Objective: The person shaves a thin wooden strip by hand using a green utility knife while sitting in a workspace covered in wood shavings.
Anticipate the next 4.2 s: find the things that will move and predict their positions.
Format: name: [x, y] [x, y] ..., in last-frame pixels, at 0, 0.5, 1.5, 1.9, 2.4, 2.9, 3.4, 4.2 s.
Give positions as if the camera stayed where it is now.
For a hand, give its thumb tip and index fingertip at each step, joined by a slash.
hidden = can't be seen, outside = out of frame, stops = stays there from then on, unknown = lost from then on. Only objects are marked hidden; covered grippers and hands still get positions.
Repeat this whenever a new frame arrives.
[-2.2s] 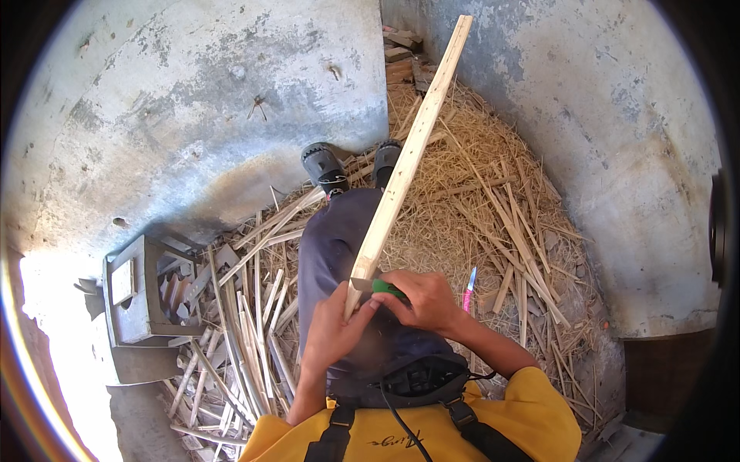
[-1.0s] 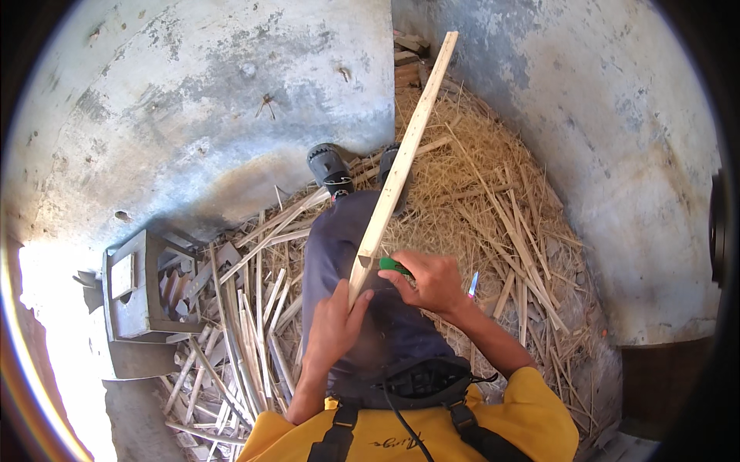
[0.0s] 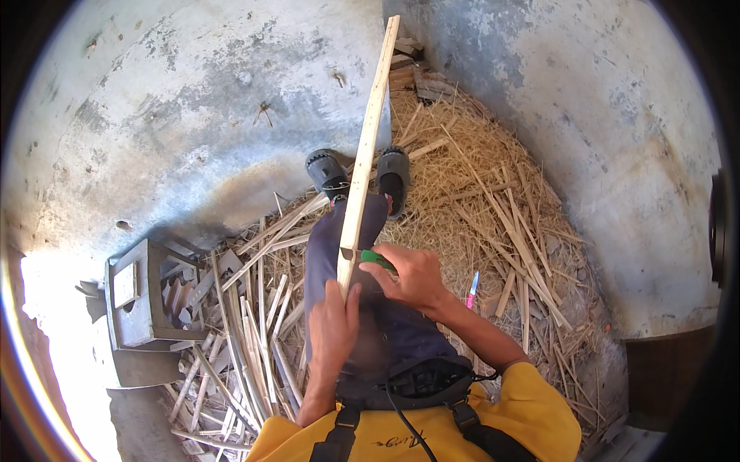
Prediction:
long pale wooden strip: [361, 178] [374, 186] [392, 182] [395, 186] [380, 191] [394, 181] [410, 209] [404, 197]
green utility knife: [378, 259] [381, 261] [393, 279] [392, 274] [489, 189] [397, 281] [461, 187] [398, 283]
left hand: [354, 287]/[342, 299] [348, 292]/[333, 300] [362, 296]/[349, 305] [367, 299]/[351, 305] [348, 315]/[339, 325] [360, 297]/[354, 309] [369, 323]/[355, 330] [372, 308]/[357, 314]
right hand: [363, 267]/[375, 255] [368, 270]/[378, 256] [380, 291]/[385, 269] [380, 285]/[389, 270] [471, 188]/[472, 196] [385, 291]/[395, 276] [450, 192]/[453, 195] [387, 293]/[397, 280]

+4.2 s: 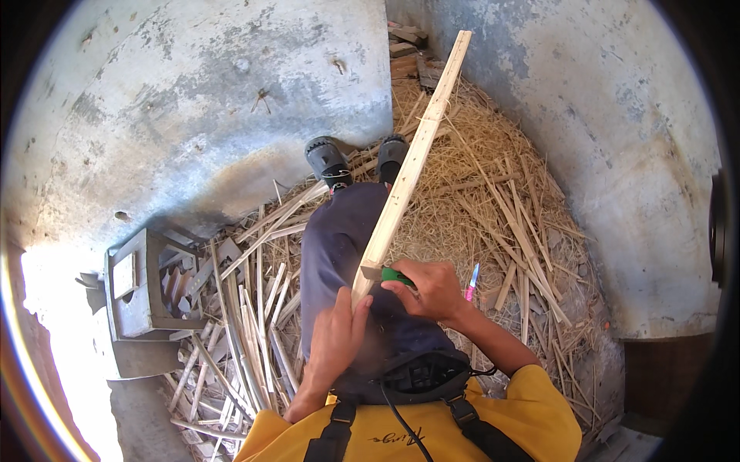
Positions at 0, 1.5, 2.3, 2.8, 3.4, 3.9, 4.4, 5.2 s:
long pale wooden strip: [404, 187] [401, 177] [377, 184] [415, 186] [413, 206] [394, 194] [393, 196] [399, 198]
green utility knife: [395, 276] [399, 274] [470, 215] [417, 249] [467, 179] [453, 202] [441, 215] [441, 216]
left hand: [369, 301]/[353, 306] [367, 300]/[351, 305] [349, 303]/[337, 311] [369, 311]/[352, 318] [363, 327]/[346, 331] [353, 310]/[341, 314] [358, 309]/[343, 320] [361, 306]/[349, 317]
right hand: [384, 286]/[394, 272] [385, 283]/[396, 269] [458, 216]/[460, 219] [401, 261]/[409, 245] [457, 178]/[456, 183] [431, 205]/[425, 199] [409, 222]/[412, 214] [418, 215]/[419, 206]

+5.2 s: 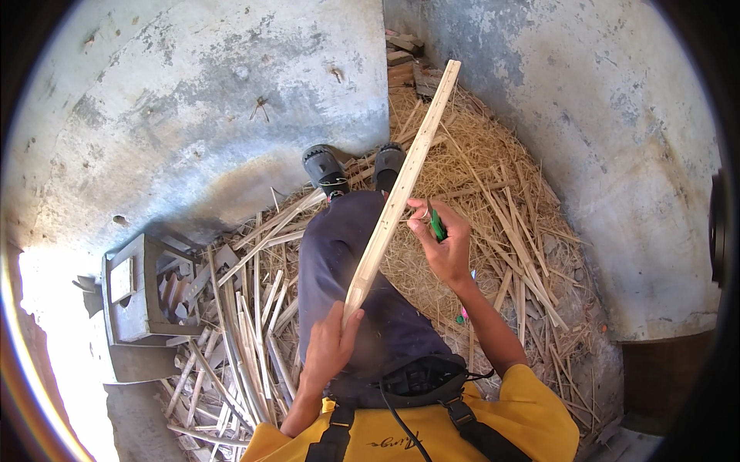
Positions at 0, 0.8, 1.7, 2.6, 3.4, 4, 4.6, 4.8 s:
long pale wooden strip: [394, 206] [393, 185] [435, 180] [428, 192] [406, 177] stops
green utility knife: [436, 223] [474, 216] [458, 209] [455, 221] [389, 294] [387, 291] [389, 283] [390, 282]
left hand: [358, 312]/[346, 322] [341, 313]/[344, 333] [360, 293]/[385, 304] [378, 299]/[366, 298] [379, 292]/[369, 290] [376, 286]/[372, 293] [377, 281]/[370, 292] [378, 284]/[367, 289]
right hand: [413, 221]/[414, 213] [453, 217]/[449, 203] [421, 210]/[421, 194] [420, 221]/[419, 206] [383, 301]/[383, 279] [383, 299]/[383, 278] [387, 293]/[388, 271] [388, 291]/[389, 269]

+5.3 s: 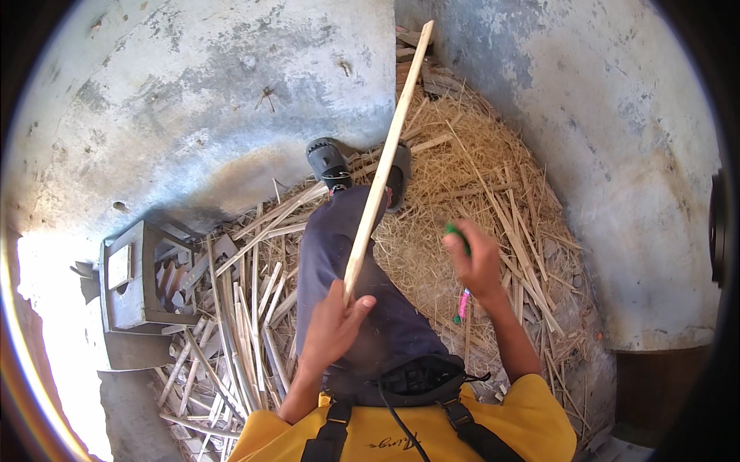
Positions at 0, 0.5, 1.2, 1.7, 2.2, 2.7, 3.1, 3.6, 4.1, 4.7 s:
long pale wooden strip: [379, 182] [409, 178] [408, 178] [405, 178] [398, 181] [391, 182] [380, 180] [371, 176] [364, 172] [363, 176]
green utility knife: [456, 234] [396, 288] [395, 289] [395, 285] [393, 279] [387, 274] [384, 271] [381, 266] stops
left hand: [372, 297]/[348, 304] [386, 293]/[365, 293] [378, 292]/[368, 289] [375, 286]/[370, 292] [374, 286]/[362, 292] [366, 285]/[358, 293] [364, 284]/[354, 291] [365, 278]/[360, 286] [359, 277]/[347, 285] [358, 281]/[346, 287]
right hand: [448, 235]/[452, 229] [387, 297]/[390, 278] [386, 298]/[389, 279] [384, 293]/[391, 275] [382, 286]/[392, 269] [376, 283]/[387, 265] [374, 279]/[385, 262] [369, 275]/[380, 258] [364, 272]/[376, 257] [363, 272]/[378, 258]

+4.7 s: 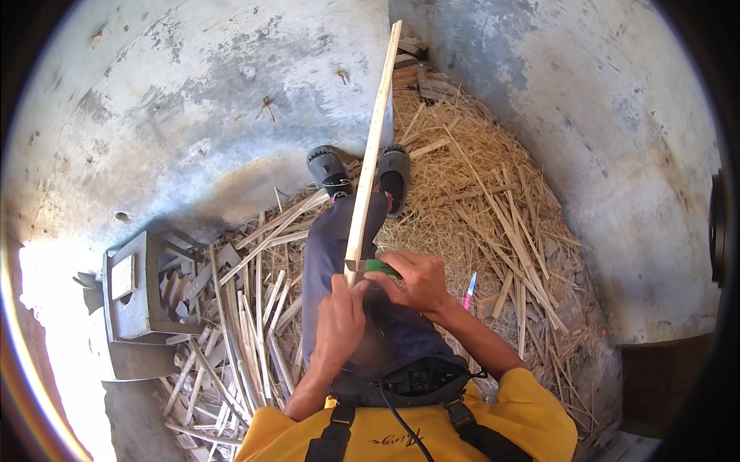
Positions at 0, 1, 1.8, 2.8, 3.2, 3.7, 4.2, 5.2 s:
long pale wooden strip: [365, 181] [385, 183] [397, 179] [421, 190] [360, 173] [393, 159] [393, 157] [409, 159]
green utility knife: [380, 267] [395, 268] [398, 276] [413, 273] [446, 222] [415, 264] [409, 275] [403, 273]
left hand: [363, 283]/[351, 290] [372, 287]/[359, 291] [375, 284]/[366, 284] [391, 290]/[385, 288] [361, 274]/[349, 274] [373, 275]/[359, 280] [372, 277]/[356, 285] [375, 282]/[363, 288]
right hand: [368, 274]/[381, 261] [381, 280]/[388, 269] [386, 285]/[392, 265] [395, 281]/[408, 269] [430, 237]/[432, 233] [405, 269]/[404, 262] [395, 285]/[395, 268] [389, 282]/[392, 260]

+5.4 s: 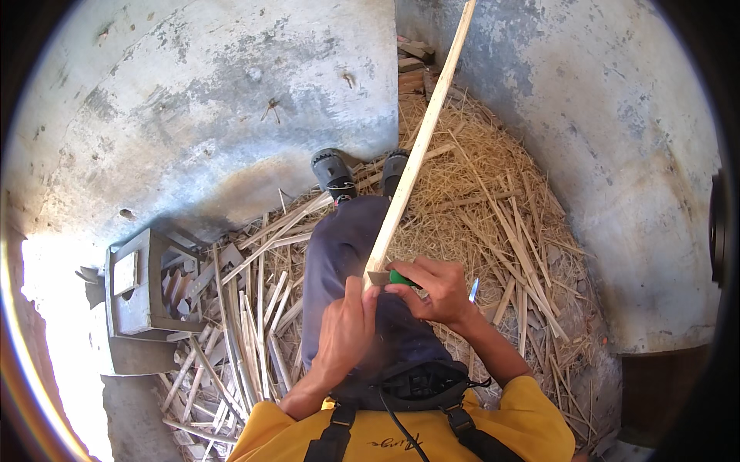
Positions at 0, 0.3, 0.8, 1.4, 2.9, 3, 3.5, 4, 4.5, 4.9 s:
long pale wooden strip: [412, 169] [411, 181] [408, 201] [381, 209] [425, 193] [426, 189] [437, 177] [433, 172] [430, 170] [449, 175]
green utility knife: [402, 278] [403, 272] [433, 219] [485, 209] [436, 240] [436, 251] [415, 273] [404, 273] [426, 271] [440, 245]
left hand: [375, 289]/[362, 294] [372, 289]/[357, 294] [369, 305]/[356, 310] [343, 313]/[332, 310] [384, 287]/[374, 275] [382, 288]/[375, 277] [378, 290]/[384, 293] [375, 285]/[388, 287] [374, 281]/[386, 288] [382, 284]/[394, 284]
right hand: [389, 287]/[392, 264] [390, 279]/[395, 259] [423, 218]/[429, 204] [474, 194]/[467, 200] [430, 246]/[430, 232] [425, 257]/[431, 242] [400, 283]/[414, 268] [395, 286]/[407, 277] [406, 275]/[421, 259] [406, 249]/[423, 209]

